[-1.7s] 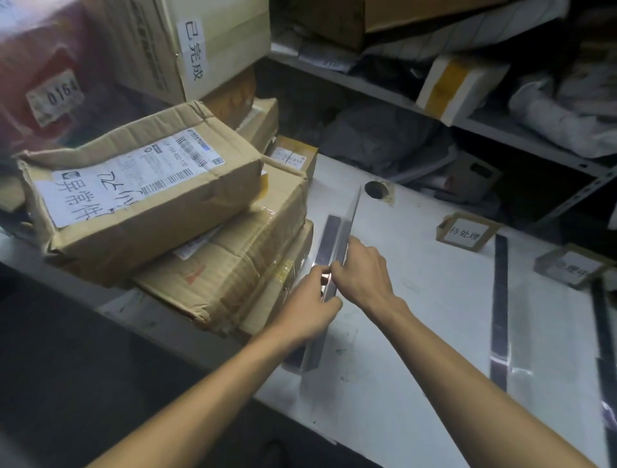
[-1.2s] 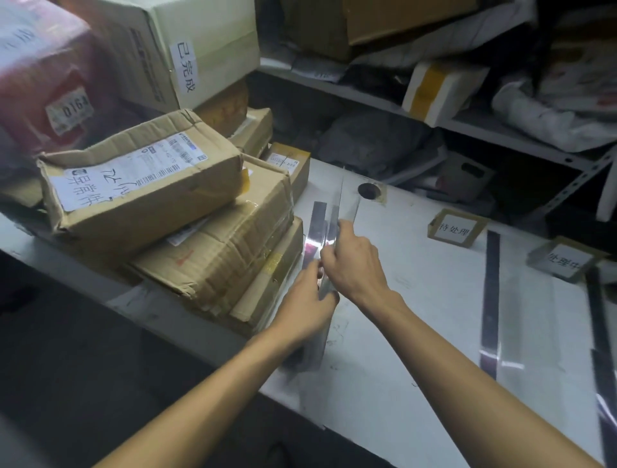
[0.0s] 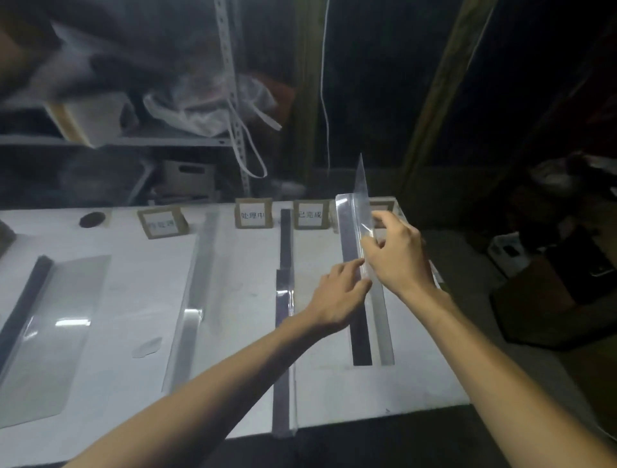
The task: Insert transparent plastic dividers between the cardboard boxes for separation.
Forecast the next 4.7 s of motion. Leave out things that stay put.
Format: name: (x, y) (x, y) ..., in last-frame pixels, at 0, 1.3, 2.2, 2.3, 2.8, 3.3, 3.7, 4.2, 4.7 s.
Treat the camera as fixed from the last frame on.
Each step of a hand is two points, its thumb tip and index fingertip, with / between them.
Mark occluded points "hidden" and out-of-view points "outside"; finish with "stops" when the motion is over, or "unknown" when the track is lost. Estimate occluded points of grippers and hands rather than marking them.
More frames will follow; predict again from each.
clear plastic divider with black strip: (362, 270) (358, 246) hidden hidden hidden hidden (356, 242) stops
clear plastic divider with black strip: (48, 338) (48, 338) (48, 338) (48, 338) (38, 331) (27, 327) (11, 318) (66, 345) (263, 303)
left hand: (370, 275)/(366, 259) (356, 249)/(350, 227) (5, 388)/(16, 360) outside outside outside outside/(27, 291) (55, 280)/(118, 306) (248, 297)/(234, 242)
right hand: (365, 233)/(368, 212) (366, 209)/(369, 194) (33, 337)/(32, 328) (10, 356)/(13, 345) (52, 322)/(78, 298) (56, 296)/(65, 292) (38, 266)/(36, 262) (51, 296)/(76, 248) (280, 263)/(277, 225)

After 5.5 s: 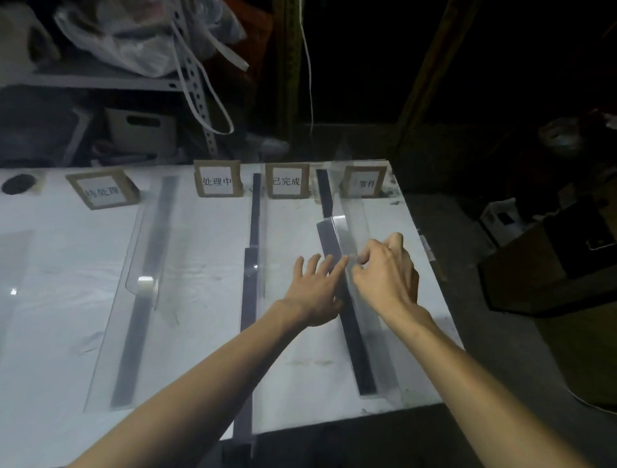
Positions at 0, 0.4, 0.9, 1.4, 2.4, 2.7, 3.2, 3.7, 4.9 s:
clear plastic divider with black strip: (359, 299) (368, 309) (360, 310) (357, 313) (351, 314) stops
clear plastic divider with black strip: outside outside outside outside outside outside outside outside (212, 357)
left hand: (342, 292)/(346, 252) (353, 296)/(354, 258) (345, 298)/(351, 258) (341, 299)/(349, 265) outside outside outside outside (196, 355)/(219, 279)
right hand: (355, 256)/(364, 255) (364, 258)/(373, 227) (359, 261)/(363, 238) (358, 267)/(362, 241) outside outside outside/(25, 280) outside (250, 339)/(251, 321)

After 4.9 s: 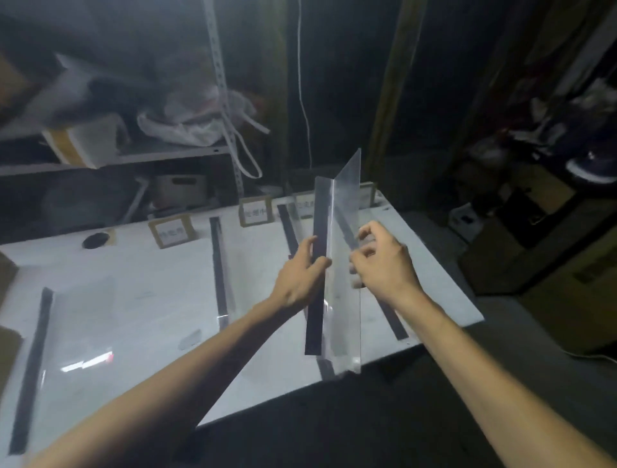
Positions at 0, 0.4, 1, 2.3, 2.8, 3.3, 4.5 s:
clear plastic divider with black strip: (335, 265) (426, 224) (421, 205) (397, 209) stops
clear plastic divider with black strip: (67, 362) (67, 362) (67, 362) (67, 362) (67, 362) (67, 362) (177, 248)
left hand: (333, 259)/(320, 236) (420, 205)/(413, 200) (424, 200)/(413, 199) (393, 163)/(386, 161) (187, 249)/(197, 238) (44, 344)/(54, 332) (152, 260)/(161, 238)
right hand: (355, 249)/(355, 238) (447, 210)/(446, 201) (434, 184)/(436, 178) (395, 154)/(390, 154) (213, 225)/(199, 227) (94, 315)/(94, 311) (200, 208)/(194, 209)

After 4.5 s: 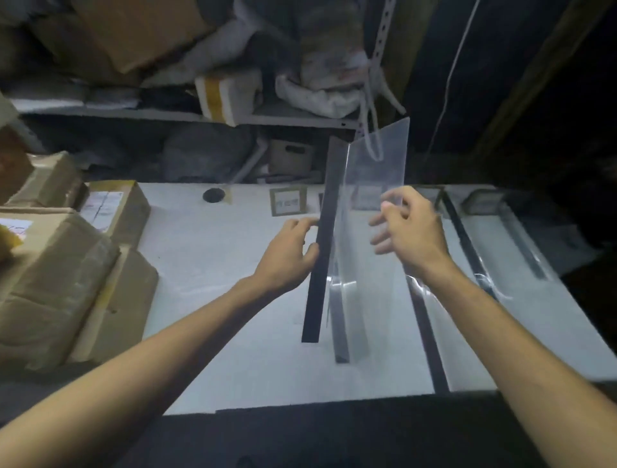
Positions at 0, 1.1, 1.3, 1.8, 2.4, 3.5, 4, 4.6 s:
clear plastic divider with black strip: (349, 236) (608, 285) (584, 294) (558, 300) (577, 294) (588, 294) (589, 301) (589, 301)
left hand: (316, 241)/(324, 219) (599, 286)/(578, 269) (577, 292)/(562, 273) (564, 295)/(551, 275) (574, 291)/(559, 275) (578, 266)/(559, 248) (590, 252)/(572, 236) (568, 254)/(548, 240)
right hand: (389, 200)/(380, 199) outside (599, 255)/(591, 246) (594, 238)/(605, 223) (582, 240)/(564, 232) (598, 240)/(587, 224) outside/(603, 214) (576, 231)/(547, 227)

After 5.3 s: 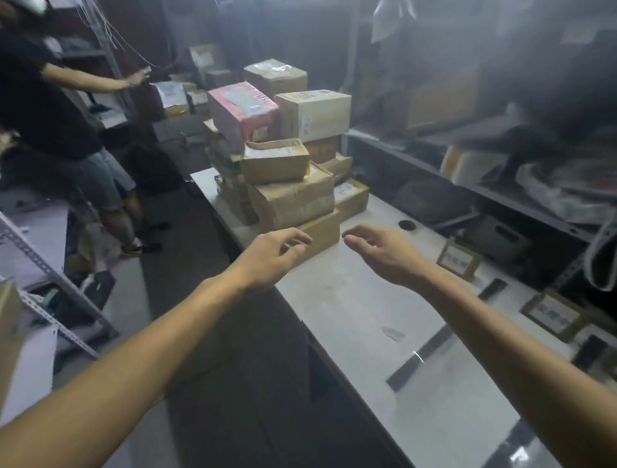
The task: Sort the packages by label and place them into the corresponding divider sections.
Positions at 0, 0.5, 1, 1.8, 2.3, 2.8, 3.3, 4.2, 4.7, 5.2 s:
small worn cardboard box labeled 异常件: (276, 160) (276, 160) (274, 157) (289, 147) (374, 158) (409, 194) (491, 253) outside outside outside
left hand: (303, 245)/(313, 244) (268, 162)/(276, 161) (269, 172)/(277, 147) (291, 134)/(286, 142) (377, 147)/(378, 156) (410, 186)/(417, 191) (493, 243)/(510, 248) outside outside outside
right hand: (346, 235)/(340, 237) (300, 156)/(301, 159) (287, 149)/(294, 143) (307, 136)/(313, 127) (393, 150)/(415, 143) (435, 193)/(466, 179) (532, 254)/(583, 250) outside outside outside

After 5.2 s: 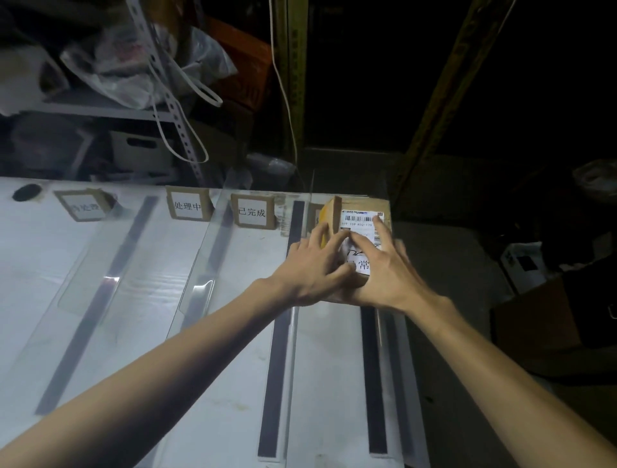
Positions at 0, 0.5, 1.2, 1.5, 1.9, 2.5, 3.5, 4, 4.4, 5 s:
small worn cardboard box labeled 异常件: (353, 247) (340, 253) (268, 290) hidden hidden hidden hidden hidden hidden hidden
left hand: (358, 263)/(349, 226) (324, 285)/(336, 254) (3, 295)/(15, 262) outside outside outside outside outside outside outside
right hand: (339, 289)/(351, 226) (333, 296)/(339, 254) outside/(18, 251) outside outside outside outside outside outside outside

